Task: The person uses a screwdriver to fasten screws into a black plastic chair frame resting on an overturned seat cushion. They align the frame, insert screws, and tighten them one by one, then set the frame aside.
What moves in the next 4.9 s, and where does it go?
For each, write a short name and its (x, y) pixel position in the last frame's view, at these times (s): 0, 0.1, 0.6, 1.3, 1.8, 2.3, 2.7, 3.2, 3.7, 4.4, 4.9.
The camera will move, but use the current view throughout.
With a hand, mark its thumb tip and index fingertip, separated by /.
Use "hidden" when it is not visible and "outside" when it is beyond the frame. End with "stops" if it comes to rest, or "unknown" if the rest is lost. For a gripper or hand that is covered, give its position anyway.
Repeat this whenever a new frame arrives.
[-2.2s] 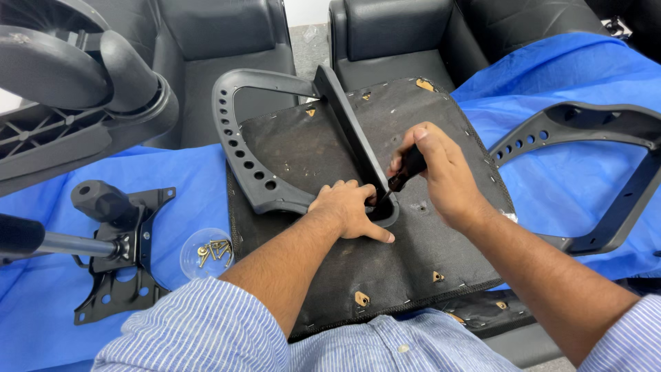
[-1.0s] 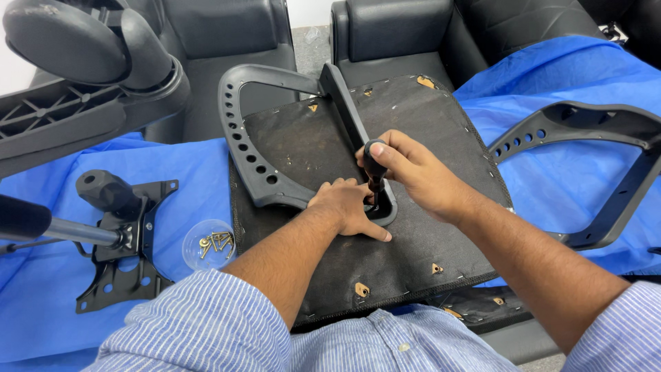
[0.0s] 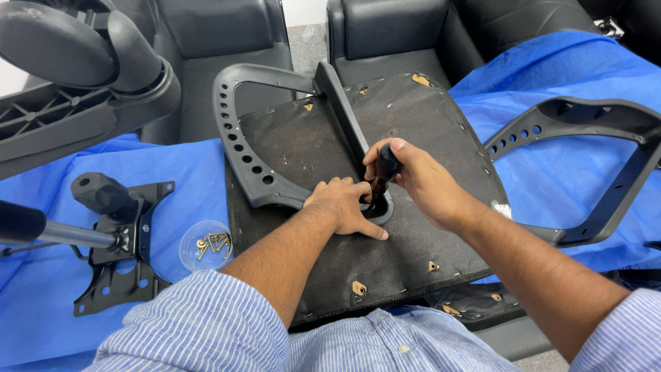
black-handled screwdriver: (383, 174) (386, 172) (390, 174) (386, 172) (387, 173) (393, 174) (392, 176) (388, 177) (391, 176) (385, 175) (360, 176)
left hand: (386, 243)/(367, 203) (386, 243)/(368, 203) (384, 243)/(367, 204) (381, 247)/(365, 205) (379, 251)/(364, 210) (376, 254)/(365, 210) (377, 255)/(366, 210) (379, 254)/(365, 211) (378, 252)/(366, 208) (381, 256)/(366, 211) (375, 259)/(360, 211)
right hand: (397, 142)/(369, 164) (402, 140)/(376, 159) (401, 143)/(383, 159) (389, 143)/(380, 141) (389, 185)/(379, 166) (394, 185)/(394, 163) (390, 185)/(396, 160) (395, 186)/(395, 165) (393, 184)/(397, 158) (385, 182)/(390, 159) (358, 186)/(367, 158)

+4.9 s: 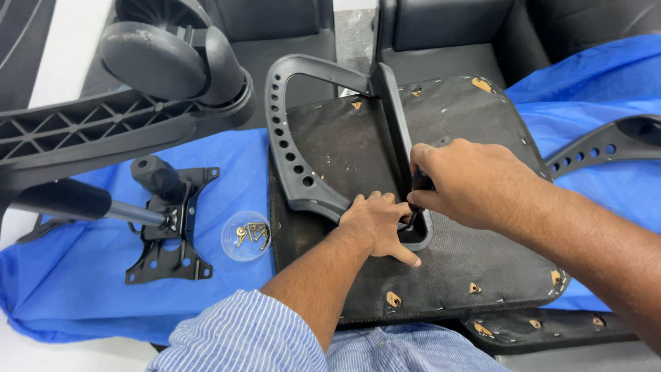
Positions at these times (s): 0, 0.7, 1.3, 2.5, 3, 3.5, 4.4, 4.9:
black-handled screwdriver: (419, 190) (420, 193) (412, 201) (414, 190) (405, 199) (404, 217) (391, 222) (393, 215)
black plastic armrest frame: (396, 132) (374, 146) (364, 154) (370, 155) (368, 151) (365, 152) (363, 150) (370, 145)
left hand: (418, 273)/(403, 220) (421, 272)/(400, 222) (415, 275)/(390, 227) (416, 273)/(394, 230) (417, 275)/(392, 226) (414, 278)/(390, 228) (413, 278)/(386, 228) (419, 274)/(398, 214)
right hand: (417, 201)/(427, 172) (418, 206)/(426, 176) (418, 216)/(418, 181) (426, 165)/(401, 175) (402, 176)/(392, 190) (407, 201)/(387, 216) (388, 211)/(376, 229) (389, 217)/(382, 218)

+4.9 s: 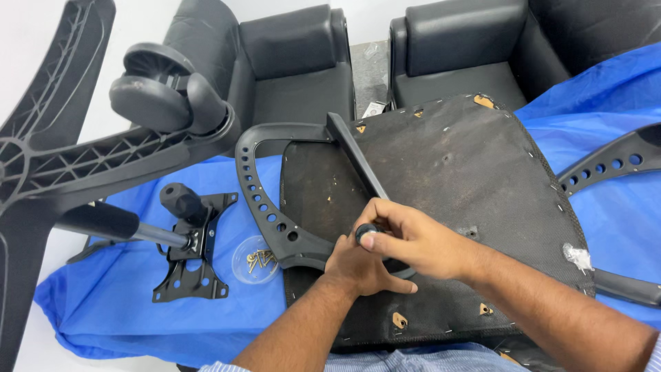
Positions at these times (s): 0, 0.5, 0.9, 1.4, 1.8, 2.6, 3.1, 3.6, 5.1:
black-handled screwdriver: (369, 237) (387, 224) (409, 220) (406, 218) (381, 224) (387, 223) (381, 220) (381, 218) (386, 207)
left hand: (413, 295)/(392, 234) (415, 293)/(382, 240) (415, 294)/(393, 247) (413, 293)/(391, 245) (413, 294)/(382, 245) (412, 293)/(381, 237) (412, 291)/(382, 245) (412, 296)/(382, 245) (412, 287)/(394, 238)
right hand: (363, 239)/(360, 240) (384, 217)/(366, 231) (403, 210)/(394, 219) (406, 198)/(378, 216) (374, 221)/(362, 233) (380, 216)/(366, 227) (376, 205)/(363, 224) (373, 208)/(363, 219) (384, 227)/(371, 213)

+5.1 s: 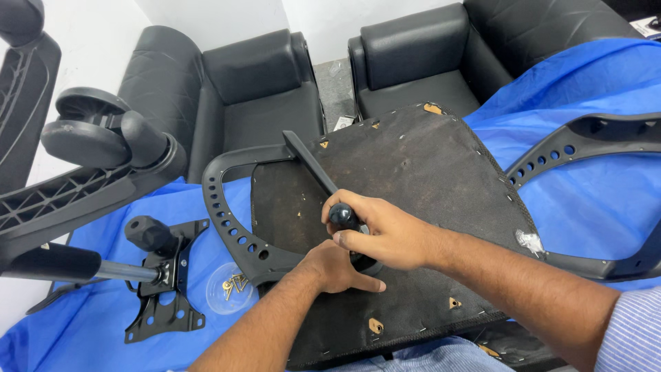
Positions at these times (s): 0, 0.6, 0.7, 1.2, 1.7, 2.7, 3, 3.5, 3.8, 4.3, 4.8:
black-handled screwdriver: (343, 219) (335, 222) (334, 218) (339, 213) (348, 206) (348, 212) (342, 221) (342, 223) (341, 224) stops
left hand: (382, 293)/(363, 246) (380, 289)/(365, 242) (383, 288)/(368, 234) (379, 288)/(359, 258) (375, 283)/(351, 244) (371, 280)/(350, 243) (370, 280)/(351, 242) (370, 279)/(350, 243) (369, 279)/(349, 242) (369, 280)/(353, 244) (369, 282)/(352, 246)
right hand: (342, 238)/(329, 226) (328, 244)/(321, 227) (326, 242)/(323, 221) (330, 225)/(325, 213) (338, 212)/(331, 194) (351, 183)/(327, 195) (335, 191)/(328, 214) (332, 197)/(317, 211) (330, 198)/(322, 217) (325, 203)/(318, 218) (330, 202)/(320, 217)

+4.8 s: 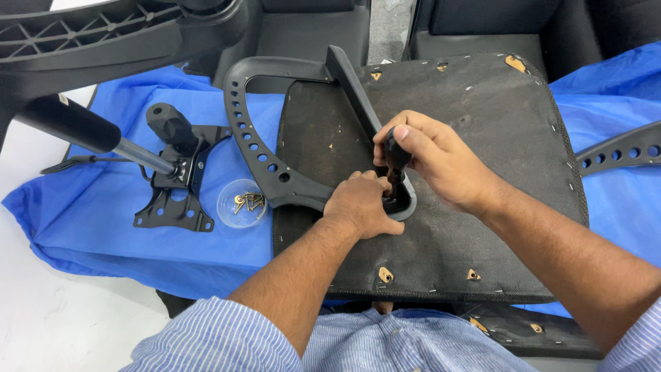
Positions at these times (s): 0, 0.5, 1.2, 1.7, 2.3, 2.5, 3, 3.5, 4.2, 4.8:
black-handled screwdriver: (396, 158) (396, 157) (396, 157) (391, 158) (387, 160) (387, 158) (396, 154) (381, 169) (375, 149) (344, 148)
black plastic armrest frame: (362, 109) (360, 107) (357, 109) (356, 111) (356, 109) (354, 110) (355, 112) (353, 112) (336, 120) (334, 111)
left hand: (399, 231)/(387, 193) (399, 231)/(389, 194) (399, 231)/(386, 192) (398, 231)/(386, 192) (398, 231)/(385, 193) (397, 232)/(386, 192) (399, 231)/(385, 192) (397, 229)/(383, 195) (400, 233)/(372, 180) (240, 218)/(228, 211)
right hand: (399, 129)/(379, 145) (402, 126)/(368, 153) (402, 124)/(370, 152) (390, 130)/(383, 145) (381, 132)/(365, 154) (384, 128)/(361, 146) (404, 120)/(373, 146) (367, 149)/(355, 164) (356, 152)/(357, 144) (323, 150)/(328, 136)

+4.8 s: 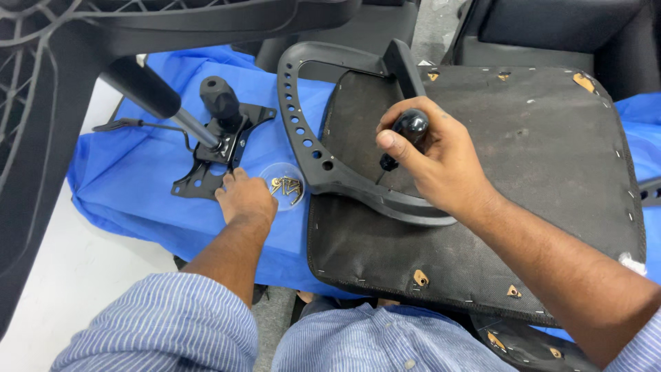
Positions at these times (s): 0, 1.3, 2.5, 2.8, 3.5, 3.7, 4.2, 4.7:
black-handled screwdriver: (401, 139) (468, 102) (476, 152) (518, 154) (521, 164) (523, 165) (523, 167) (566, 185)
black plastic armrest frame: (413, 95) (413, 95) (443, 99) (477, 100) (479, 102) (482, 101) (484, 104) (489, 105)
left hand: (271, 199)/(259, 190) (279, 172)/(273, 171) (389, 163)/(386, 165) (421, 171)/(416, 173) (446, 188)/(443, 190) (444, 189)/(442, 190) (445, 192)/(442, 180) (445, 189)/(439, 180)
right hand: (381, 139)/(385, 126) (468, 43)/(464, 51) (461, 164)/(473, 159) (501, 169)/(514, 158) (503, 178)/(517, 170) (504, 178)/(518, 169) (500, 176)/(522, 172) (537, 150)/(546, 139)

